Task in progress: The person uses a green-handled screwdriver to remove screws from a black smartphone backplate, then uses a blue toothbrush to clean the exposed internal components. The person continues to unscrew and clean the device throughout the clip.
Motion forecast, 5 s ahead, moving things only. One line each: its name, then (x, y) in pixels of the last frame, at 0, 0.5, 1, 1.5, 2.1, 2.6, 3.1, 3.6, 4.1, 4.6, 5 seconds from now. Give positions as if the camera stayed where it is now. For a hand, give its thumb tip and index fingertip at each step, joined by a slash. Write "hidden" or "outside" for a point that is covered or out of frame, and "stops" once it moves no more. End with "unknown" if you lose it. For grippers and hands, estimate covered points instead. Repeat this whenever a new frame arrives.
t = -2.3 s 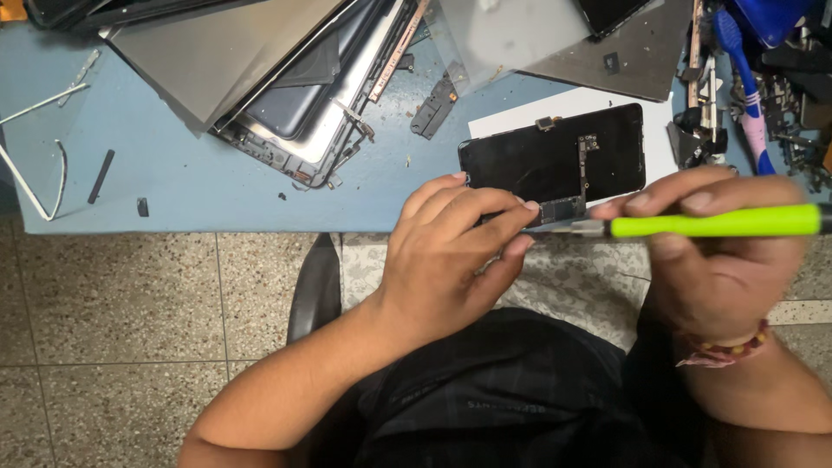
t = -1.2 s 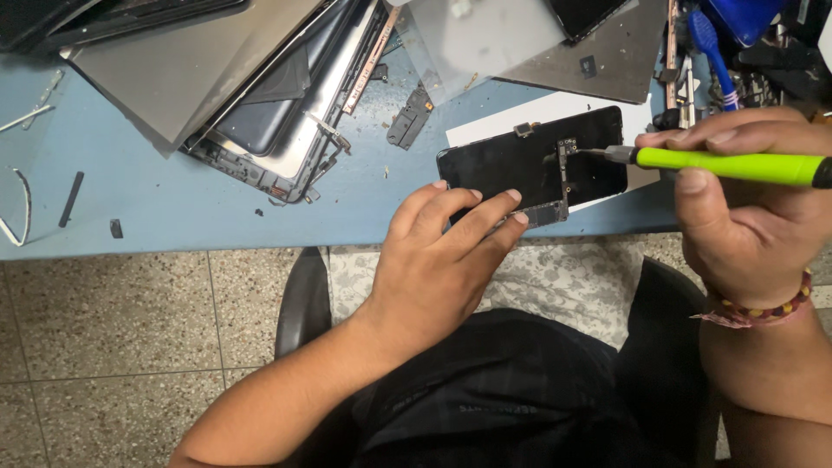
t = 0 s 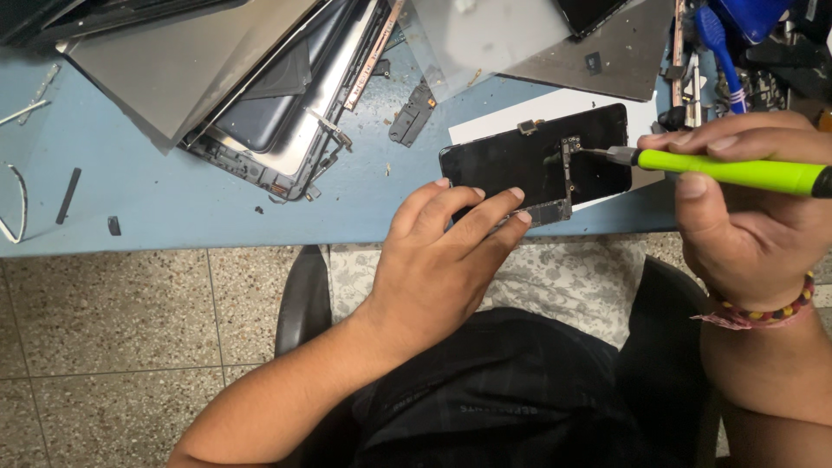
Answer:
green-handled screwdriver: (722, 168) (717, 164) (725, 166) (733, 177) (720, 178) (720, 181) (711, 174) (712, 146) (701, 146) (694, 150) (692, 151)
left hand: (505, 246)/(524, 216) (505, 249)/(523, 220) (515, 267)/(524, 230) (577, 278)/(570, 173) (578, 268)/(569, 169) (576, 270)/(568, 169) stops
right hand: (691, 172)/(728, 148) (689, 169)/(727, 144) (698, 170)/(735, 149) (704, 181)/(746, 156) (692, 178)/(746, 152) (689, 185)/(740, 159) (679, 177)/(722, 148) (670, 164)/(690, 127) (675, 169)/(681, 137) (668, 175)/(685, 141) (674, 176)/(694, 135)

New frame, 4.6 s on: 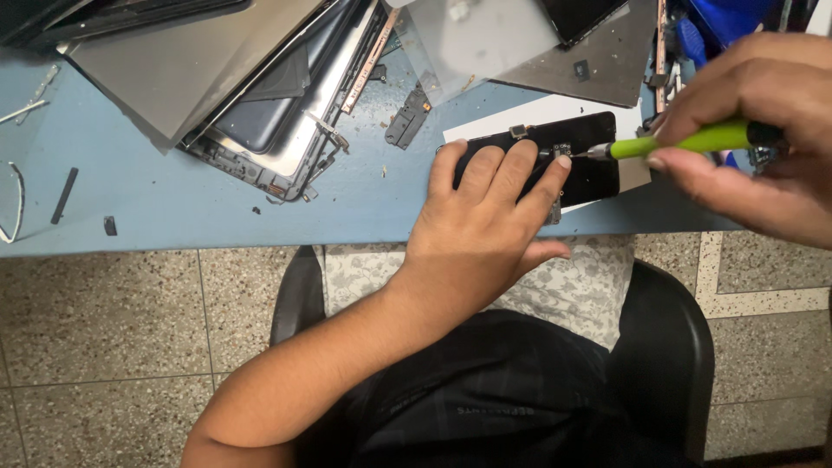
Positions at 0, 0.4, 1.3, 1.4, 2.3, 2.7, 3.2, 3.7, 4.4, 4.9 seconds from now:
green-handled screwdriver: (685, 142) (683, 143) (687, 132) (691, 130) (710, 186) (708, 183) (699, 200) (685, 209) stops
left hand: (565, 259)/(560, 161) (564, 258)/(561, 160) (563, 257)/(561, 158) (563, 257)/(561, 158) (578, 245)/(562, 163) (566, 229)/(561, 166) (561, 221)/(556, 189) (553, 219)/(552, 199) (547, 220)/(547, 205) (550, 220)/(545, 203)
right hand: (660, 167)/(677, 133) (666, 167)/(685, 127) (672, 158)/(679, 119) (669, 145)/(676, 107) (700, 206)/(712, 195) (686, 187)/(672, 166) (702, 218)/(721, 203) (694, 233)/(716, 225) (681, 232)/(716, 225) (680, 233)/(706, 230)

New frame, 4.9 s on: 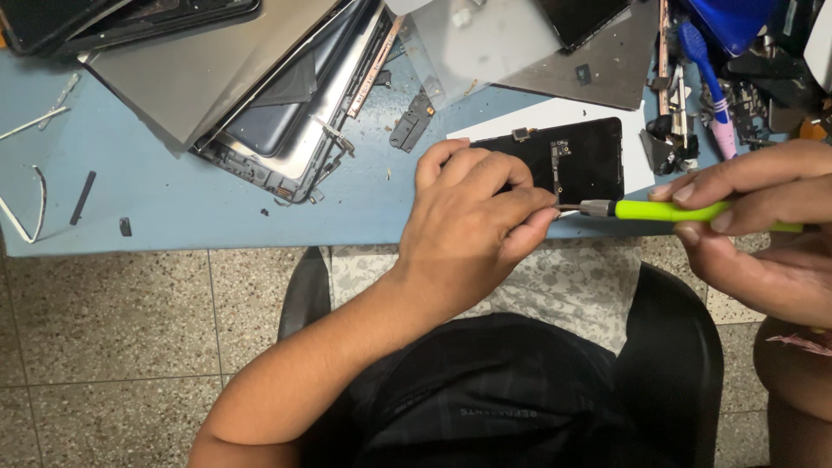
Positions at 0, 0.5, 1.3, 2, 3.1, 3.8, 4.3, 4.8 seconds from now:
green-handled screwdriver: (684, 213) (680, 212) (713, 189) (688, 140) (692, 143) (693, 143) (691, 144) (669, 147)
left hand: (552, 221)/(548, 204) (552, 222)/(548, 206) (564, 228)/(555, 173) (566, 236)/(548, 165) (564, 234)/(548, 164) (567, 234)/(550, 165) (563, 235)/(549, 166) (560, 234)/(546, 164)
right hand: (682, 234)/(708, 231) (679, 234)/(707, 229) (756, 148)/(727, 135) (676, 168)/(680, 153) (697, 175)/(706, 159) (700, 175)/(689, 160) (691, 185)/(680, 175) (657, 172)/(672, 167)

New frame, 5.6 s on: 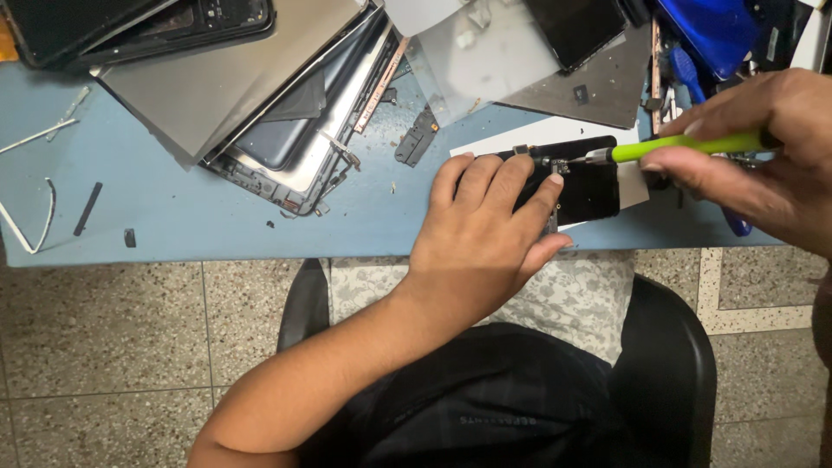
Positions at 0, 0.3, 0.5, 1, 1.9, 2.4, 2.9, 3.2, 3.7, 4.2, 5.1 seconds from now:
green-handled screwdriver: (679, 147) (677, 151) (675, 149) (672, 146) (666, 133) (659, 139) (653, 142) (655, 138) (656, 141) (656, 135) (660, 142)
right hand: (655, 169)/(674, 141) (670, 176)/(683, 141) (662, 176)/(683, 139) (665, 169)/(680, 132) (650, 163)/(660, 123) (646, 170)/(652, 133) (636, 173)/(647, 137) (639, 171)/(649, 132) (634, 168)/(651, 125) (634, 173)/(648, 132) (638, 183)/(650, 133)

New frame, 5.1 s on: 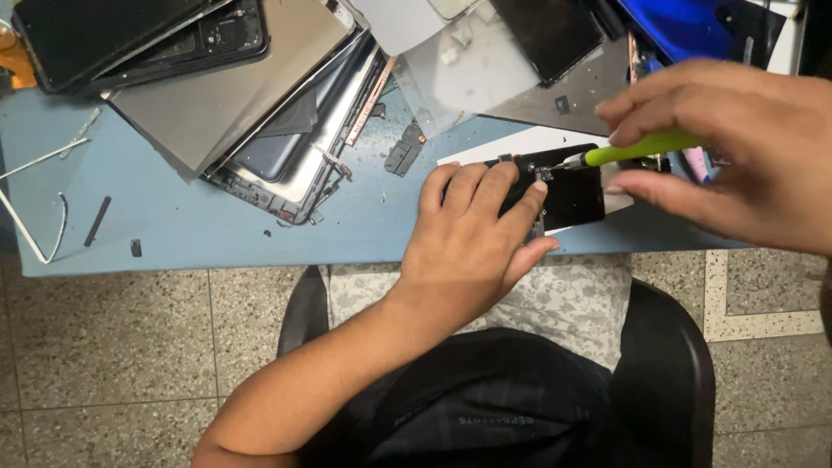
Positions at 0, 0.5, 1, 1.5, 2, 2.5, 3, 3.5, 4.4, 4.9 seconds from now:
green-handled screwdriver: (637, 148) (637, 152) (642, 151) (696, 140) (577, 160) (569, 153) (561, 146) (553, 139) (643, 155) (655, 150)
left hand: (552, 251)/(539, 186) (553, 251)/(539, 189) (553, 251)/(536, 186) (551, 251)/(526, 193) (544, 249)/(523, 209) (541, 245)/(524, 209) (543, 245)/(522, 214) (540, 243)/(522, 214) (532, 249)/(525, 223) (534, 247)/(525, 225)
right hand: (619, 188)/(627, 140) (617, 178)/(639, 147) (630, 174)/(640, 123) (683, 149)/(721, 97) (536, 173)/(529, 105) (512, 151)/(484, 111) (507, 145)/(487, 116) (517, 147)/(513, 116) (619, 137)/(645, 89) (651, 158)/(710, 114)

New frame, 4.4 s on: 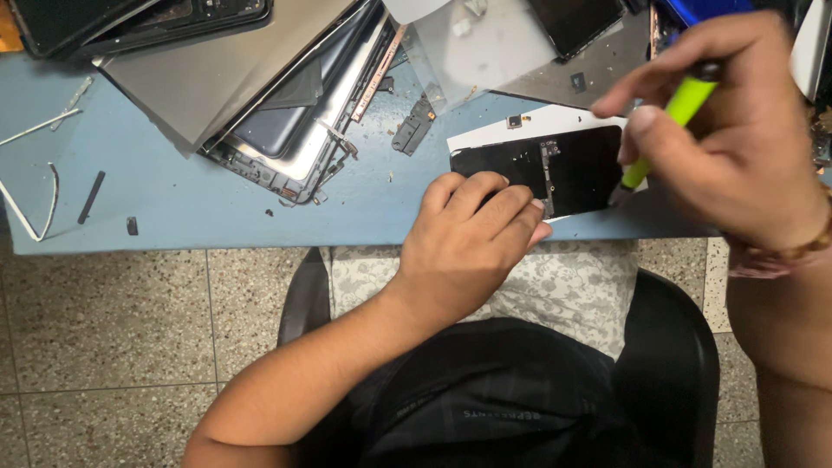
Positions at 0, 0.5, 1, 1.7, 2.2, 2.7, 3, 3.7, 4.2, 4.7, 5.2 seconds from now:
green-handled screwdriver: (663, 133) (675, 129) (656, 130) (666, 166) (668, 165) (660, 175) (665, 180) (659, 183) (653, 183) (691, 157) (683, 127)
left hand: (542, 231)/(536, 204) (544, 229)/(535, 206) (546, 229)/(536, 207) (529, 206)/(523, 180) (517, 202)/(518, 177) (524, 206)/(519, 187) (520, 204)/(517, 188) (520, 205)/(517, 194) (518, 207)/(516, 192) (540, 223)/(532, 177) (561, 249)/(548, 175)
right hand: (637, 114)/(669, 62) (670, 137)/(736, 89) (651, 137)/(714, 99) (664, 167)/(720, 133) (667, 163)/(732, 129) (657, 182)/(724, 142) (663, 187)/(722, 154) (652, 188)/(714, 156) (646, 187)/(710, 161) (679, 162)/(724, 118) (669, 130)/(722, 88)

